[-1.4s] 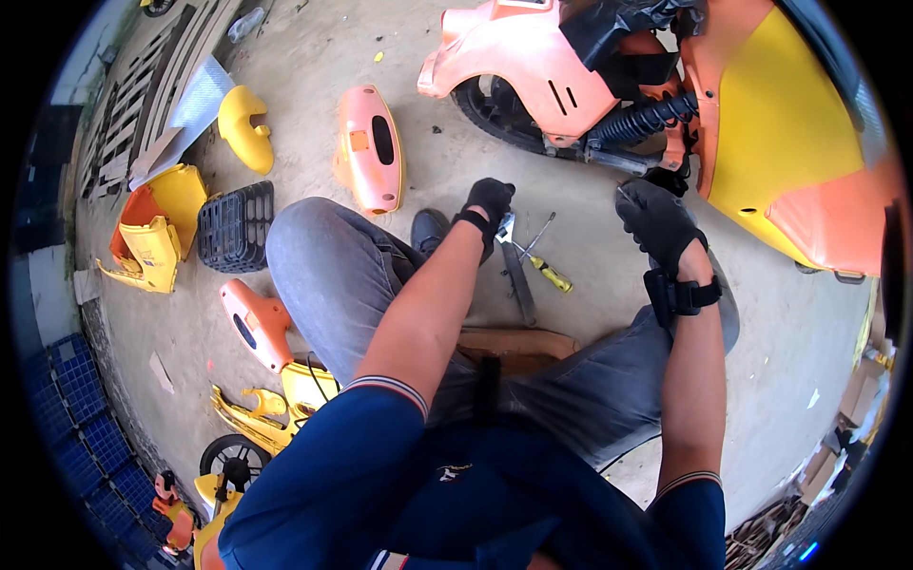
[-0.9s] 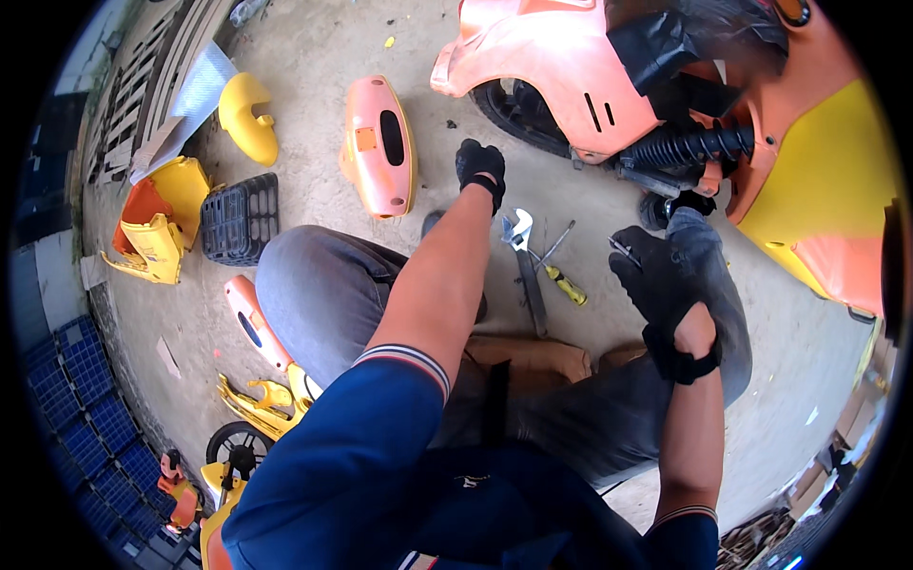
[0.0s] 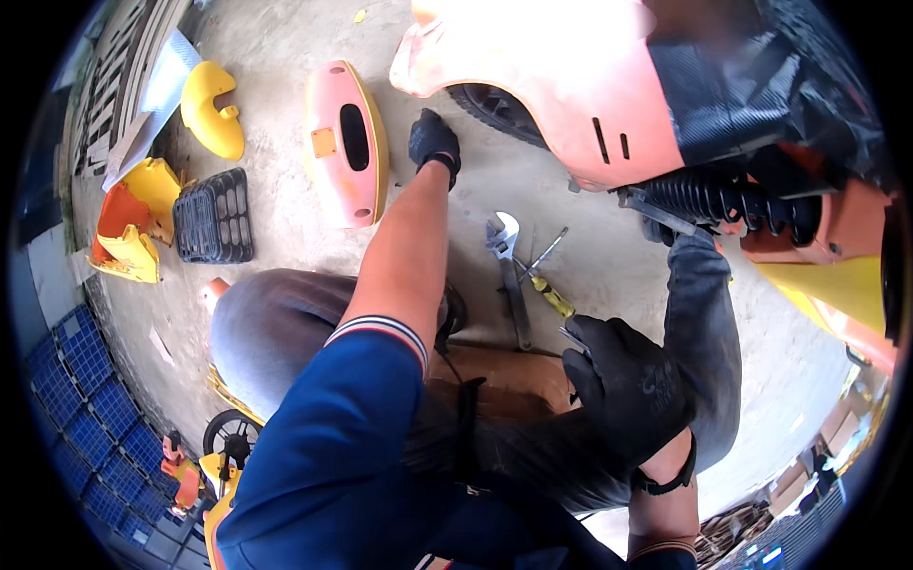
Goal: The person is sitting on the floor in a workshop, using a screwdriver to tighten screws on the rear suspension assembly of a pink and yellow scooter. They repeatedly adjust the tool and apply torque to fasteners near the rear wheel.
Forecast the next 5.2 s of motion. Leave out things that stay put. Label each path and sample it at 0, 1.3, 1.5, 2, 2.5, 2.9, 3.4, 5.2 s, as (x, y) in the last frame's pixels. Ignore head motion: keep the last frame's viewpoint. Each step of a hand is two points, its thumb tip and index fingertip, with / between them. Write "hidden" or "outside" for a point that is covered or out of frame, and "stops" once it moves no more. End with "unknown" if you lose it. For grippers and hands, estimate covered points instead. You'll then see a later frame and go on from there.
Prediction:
black-handled socket screwdriver: (573, 339) (619, 395) (617, 394) (620, 393) (618, 400) (619, 387) (613, 390) (581, 199)
left hand: (440, 124)/(435, 119) (579, 349)/(604, 312) (582, 346)/(607, 318) (586, 360)/(613, 317) (579, 358)/(607, 328) (578, 346)/(598, 329) (573, 339)/(587, 335) (566, 190)/(584, 181)
right hand: (583, 357)/(587, 330) (605, 431)/(628, 393) (603, 422)/(630, 387) (602, 419)/(632, 386) (613, 428)/(625, 392) (606, 414)/(631, 388) (610, 423)/(629, 401) (572, 220)/(570, 220)

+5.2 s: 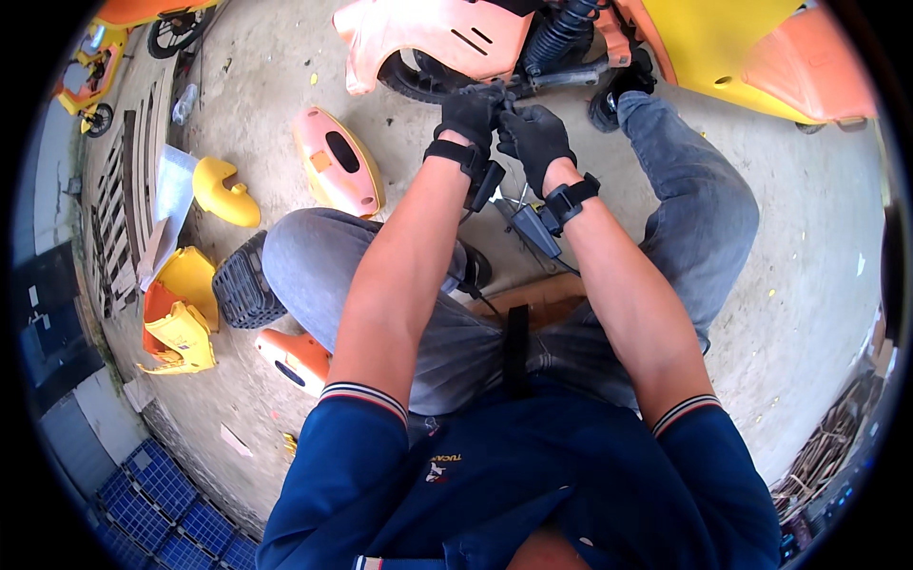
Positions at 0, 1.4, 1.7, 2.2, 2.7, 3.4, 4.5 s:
left hand: (500, 110)/(508, 98) (502, 114)/(515, 102) (502, 115)/(516, 104) (479, 73)/(474, 60) (479, 73)/(476, 61) (498, 98)/(514, 99) (500, 111)/(513, 104)
right hand: (503, 115)/(505, 119) (514, 104)/(500, 113) (497, 121)/(498, 127) (501, 118)/(496, 126) (502, 114)/(494, 120) (522, 104)/(501, 113) (509, 115)/(499, 129)

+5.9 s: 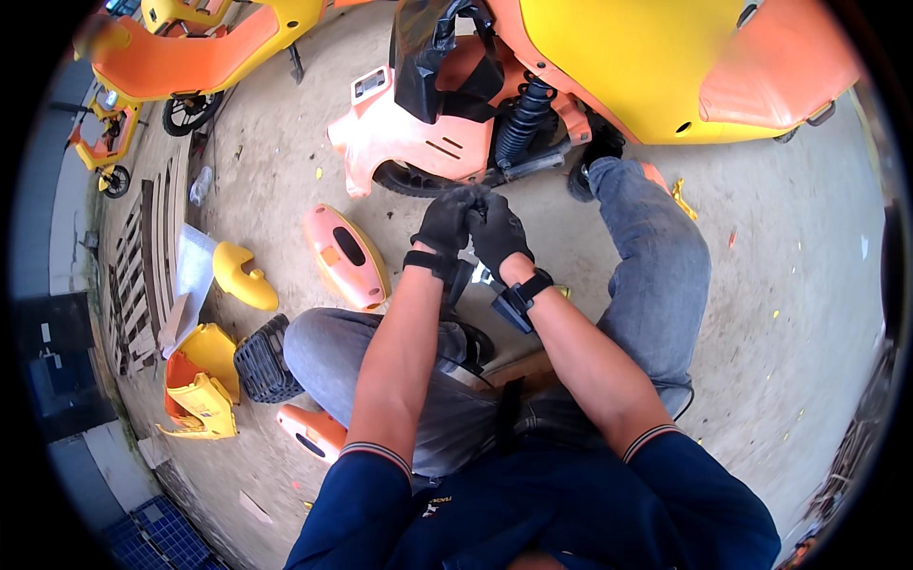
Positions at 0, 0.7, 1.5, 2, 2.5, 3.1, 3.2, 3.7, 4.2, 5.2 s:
left hand: (473, 212)/(481, 201) (474, 211)/(485, 199) (445, 163)/(450, 160) (443, 162)/(452, 162) (475, 224)/(473, 216) (483, 219)/(473, 209) (481, 217)/(469, 210) (479, 215)/(490, 212) (492, 215)/(492, 221) (486, 219)/(494, 220)
right hand: (471, 210)/(481, 206) (474, 194)/(468, 200) (472, 192)/(482, 191) (487, 181)/(471, 193) (475, 195)/(483, 192) (473, 197)/(470, 197) (475, 196)/(471, 196) (482, 193)/(473, 196) stops

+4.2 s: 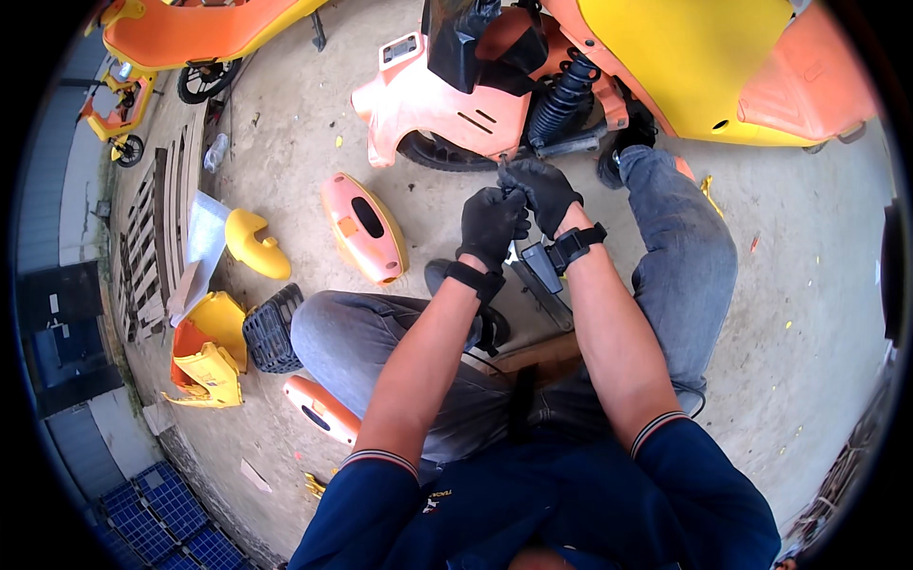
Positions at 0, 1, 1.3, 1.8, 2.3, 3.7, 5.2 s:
left hand: (521, 195)/(521, 201) (514, 198)/(522, 199) (514, 195)/(525, 199) (506, 197)/(519, 201) (505, 198)/(516, 199) (512, 175)/(521, 167) (510, 180)/(518, 173)
right hand: (511, 169)/(507, 170) (511, 170)/(502, 172) (513, 172)/(502, 174) (513, 172)/(503, 174) (514, 172)/(506, 177) (505, 187)/(503, 193) (513, 186)/(502, 203)

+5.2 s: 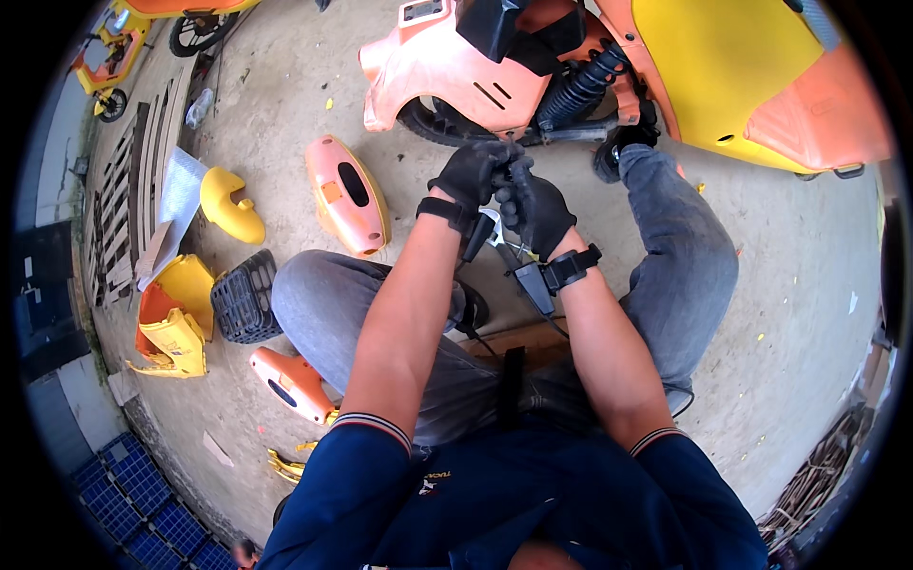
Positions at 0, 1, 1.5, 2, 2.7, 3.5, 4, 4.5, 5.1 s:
thin metal rod (screwdriver shaft): (524, 226) (524, 226) (524, 226) (524, 226) (568, 169) (559, 146) (565, 163) hidden hidden
right hand: (516, 166)/(502, 182) (517, 167)/(506, 181) (550, 169)/(550, 183) (528, 223)/(543, 232) (566, 164)/(564, 172) (552, 152)/(550, 150) (573, 151)/(563, 157) (514, 188)/(511, 190) (509, 194)/(511, 191)

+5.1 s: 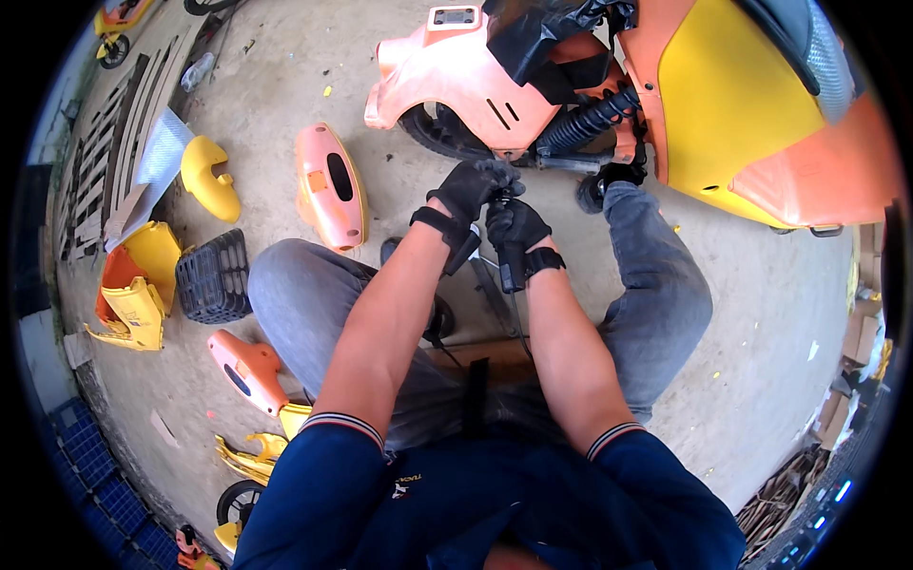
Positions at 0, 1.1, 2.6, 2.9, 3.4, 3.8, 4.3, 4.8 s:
right hand: (491, 211)/(493, 209) (510, 174)/(511, 167) (562, 190)/(557, 189) (530, 162)/(532, 161) (495, 182)/(495, 178) (518, 167)/(524, 166) (573, 178)/(563, 180) (505, 207)/(494, 210)

